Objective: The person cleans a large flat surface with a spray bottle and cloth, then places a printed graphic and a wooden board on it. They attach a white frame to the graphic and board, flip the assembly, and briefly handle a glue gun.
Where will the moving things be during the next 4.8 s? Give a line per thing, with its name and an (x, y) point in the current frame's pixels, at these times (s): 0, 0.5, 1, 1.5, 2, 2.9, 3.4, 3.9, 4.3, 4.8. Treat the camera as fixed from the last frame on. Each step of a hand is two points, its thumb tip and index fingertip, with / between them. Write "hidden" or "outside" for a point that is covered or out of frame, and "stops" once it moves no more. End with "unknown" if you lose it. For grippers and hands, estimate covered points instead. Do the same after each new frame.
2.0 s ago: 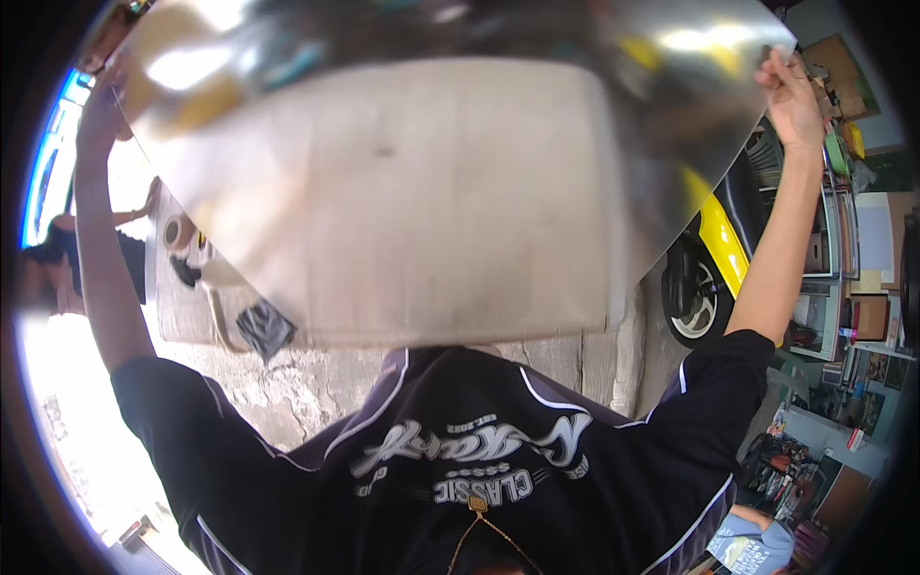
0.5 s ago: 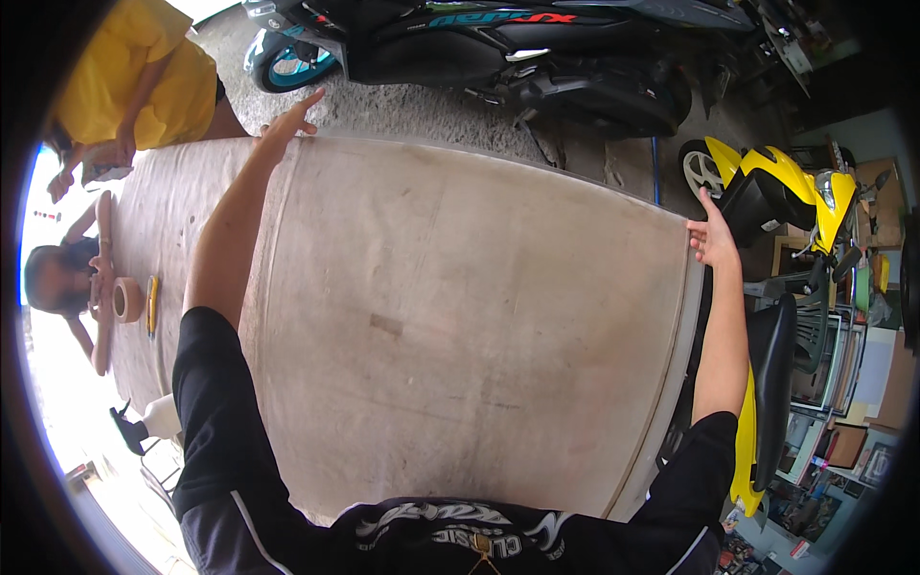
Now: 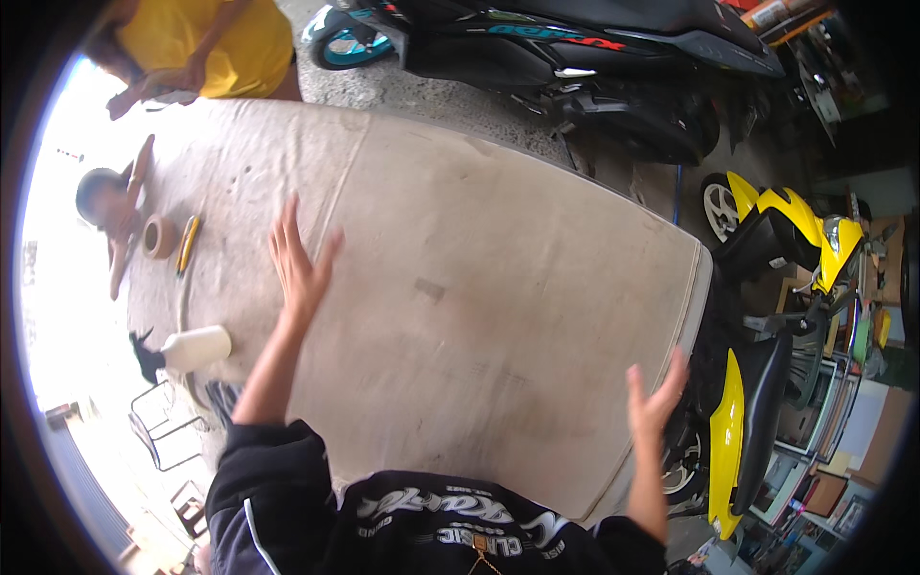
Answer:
gray cleaning cloth: (221, 398) (221, 398) (242, 428) (442, 534) (454, 434) (584, 459) (567, 301) (529, 458) (327, 415) (560, 490)
white spray bottle with black trigger: (187, 349) (187, 349) (187, 349) (187, 349) (188, 327) (366, 433) (278, 462) (189, 372) (184, 321) (180, 336)
left hand: (337, 235)/(294, 200) (230, 388)/(203, 390) (252, 436)/(241, 419) (219, 391)/(177, 366) (192, 309)/(179, 273) (404, 435)/(430, 401) (294, 455)/(305, 428) (189, 351)/(165, 315) (177, 297)/(163, 281) (256, 384)/(228, 351)
right hand: (635, 372)/(680, 349) (512, 512)/(543, 498) (416, 528)/(429, 504) (425, 525)/(441, 516) (426, 409)/(456, 410) (580, 439)/(608, 433) (540, 280)/(545, 256) (503, 451)/(521, 431) (291, 414)/(295, 390) (554, 471)/(583, 465)

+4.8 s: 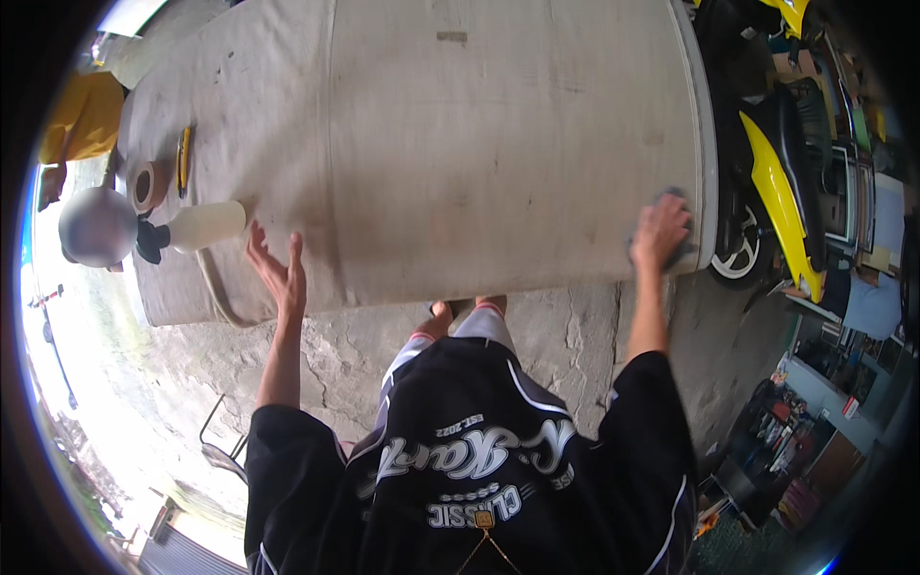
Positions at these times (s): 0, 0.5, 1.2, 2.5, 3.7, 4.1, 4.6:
gray cleaning cloth: (661, 230) (582, 165) outside (557, 48) (387, 239) (678, 247) (676, 147)
left hand: (296, 235)/(255, 221) (299, 144)/(280, 134) (305, 148)/(284, 140) (301, 154)/(278, 146) (299, 132)/(279, 127) (299, 126)/(276, 113) (326, 147)/(311, 124)
right hand: (645, 209)/(669, 194) (547, 167)/(560, 133) outside (527, 67)/(521, 29) (362, 249)/(359, 207) (659, 225)/(683, 209) unknown

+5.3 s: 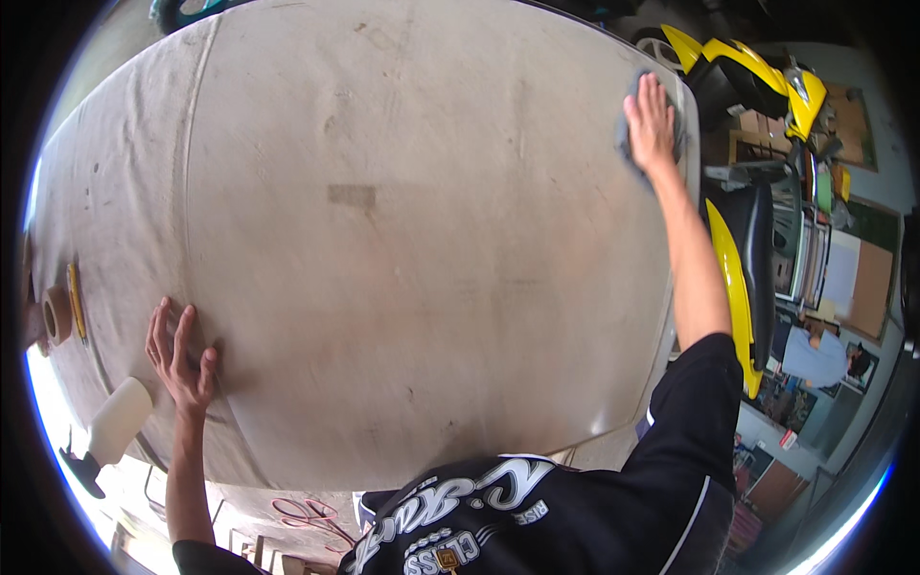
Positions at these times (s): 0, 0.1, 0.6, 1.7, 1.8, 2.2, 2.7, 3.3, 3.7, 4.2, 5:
gray cleaning cloth: (650, 129) (637, 226) (594, 376) (527, 432) (536, 375) (551, 41) (463, 444) (432, 5) (360, 360) (243, 191) (340, 440)
left hand: (211, 346)/(186, 308) (209, 341)/(185, 304) (210, 332)/(189, 297) (210, 331)/(190, 294) (211, 334)/(191, 297) (219, 341)/(197, 303) (217, 327)/(197, 290) (221, 340)/(201, 304) (210, 330)/(192, 295) (196, 334)/(164, 299) (193, 319)/(170, 293)
right hand: (630, 103)/(649, 79) (614, 215)/(639, 179) (572, 366)/(598, 334) (498, 431)/(519, 398) (503, 367)/(523, 327) (500, 12)/outside (427, 445)/(437, 411) (379, 0)/outside (321, 383)/(309, 333) (221, 224)/(195, 183) (320, 459)/(305, 426)

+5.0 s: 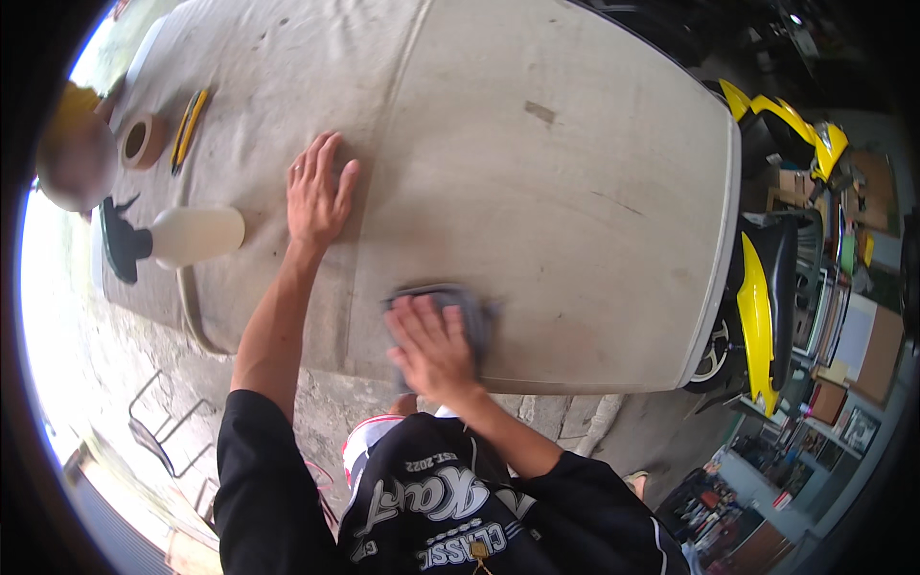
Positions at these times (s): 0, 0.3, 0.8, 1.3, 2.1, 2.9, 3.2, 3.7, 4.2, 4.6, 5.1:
gray cleaning cloth: (438, 331) (667, 346) (715, 140) (514, 13) (716, 128) (540, 22) (717, 176) (466, 79) (691, 225) (433, 163) (646, 276)
right hand: (405, 352)/(409, 308) (661, 320)/(685, 308) (705, 116)/(719, 112) outside (708, 101)/(721, 100) (510, 18)/outside (707, 149)/(723, 144) (431, 81)/(447, 44) (671, 197)/(694, 190) (395, 172)/(401, 132) (611, 257)/(644, 240)

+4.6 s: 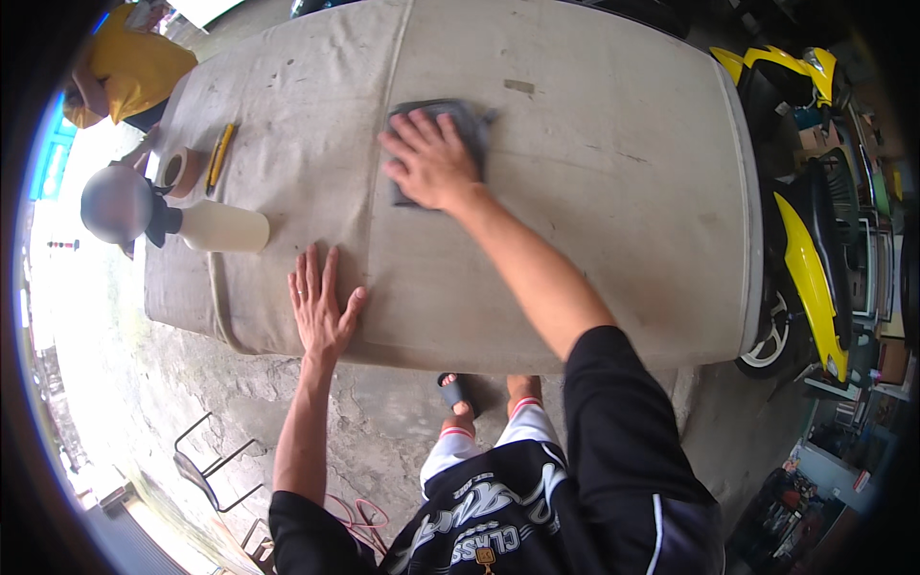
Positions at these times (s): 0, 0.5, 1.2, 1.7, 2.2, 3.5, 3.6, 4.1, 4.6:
gray cleaning cloth: (438, 149) (676, 231) (726, 319) (412, 293) (720, 327) (506, 9) (473, 6) (442, 16) (417, 172)
left hand: (364, 289)/(332, 250) (367, 287)/(332, 245) (340, 280)/(315, 244) (345, 279)/(320, 246) (355, 290)/(326, 254) (369, 311)/(334, 279) (371, 309)/(337, 275) (368, 300)/(336, 263) (355, 289)/(317, 251)
right hand: (404, 161)/(406, 127) (635, 218)/(665, 194) (713, 289)/(735, 274) (374, 318)/(377, 278) (704, 310)/(727, 289) outside outside (409, 27)/(413, 4) (362, 226)/(368, 163)

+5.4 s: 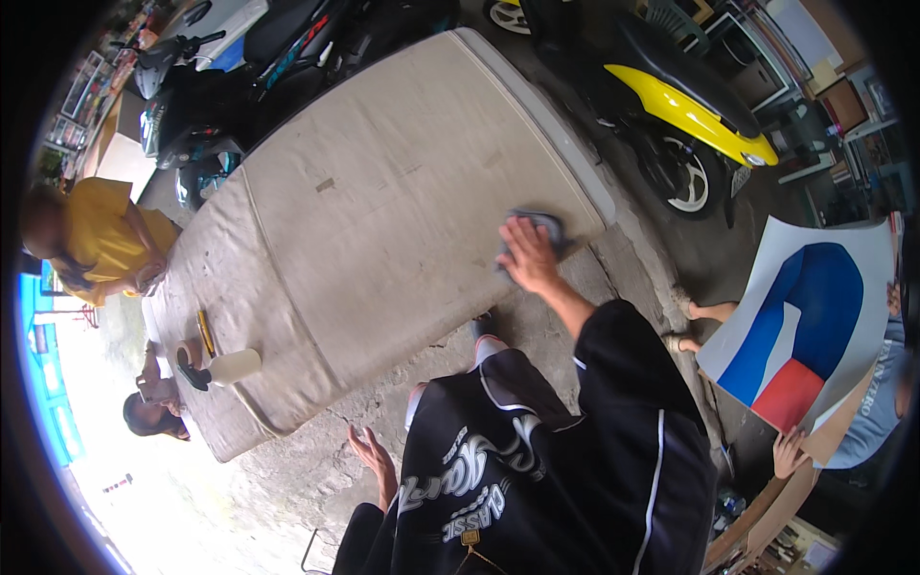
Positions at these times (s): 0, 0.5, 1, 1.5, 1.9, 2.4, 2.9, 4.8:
gray cleaning cloth: (532, 237) (472, 295) (226, 395) (127, 415) hidden hidden hidden outside
wooden board: (839, 425) (839, 425) (839, 425) (839, 425) (839, 425) (839, 425) (839, 425) (627, 449)
left hand: (365, 429)/(349, 425) (335, 390)/(329, 377) (296, 418)/(302, 412) (289, 460)/(294, 454) (312, 440)/(315, 437) (470, 304)/(476, 299) (668, 340)/(671, 336) outside/(531, 557)
right hand: (503, 259)/(507, 229) (451, 302)/(454, 282) (324, 323)/(309, 303) (188, 477)/(161, 448) (327, 386)/(336, 374) (607, 452)/(610, 444) (700, 506)/(734, 540) (626, 431)/(605, 402)

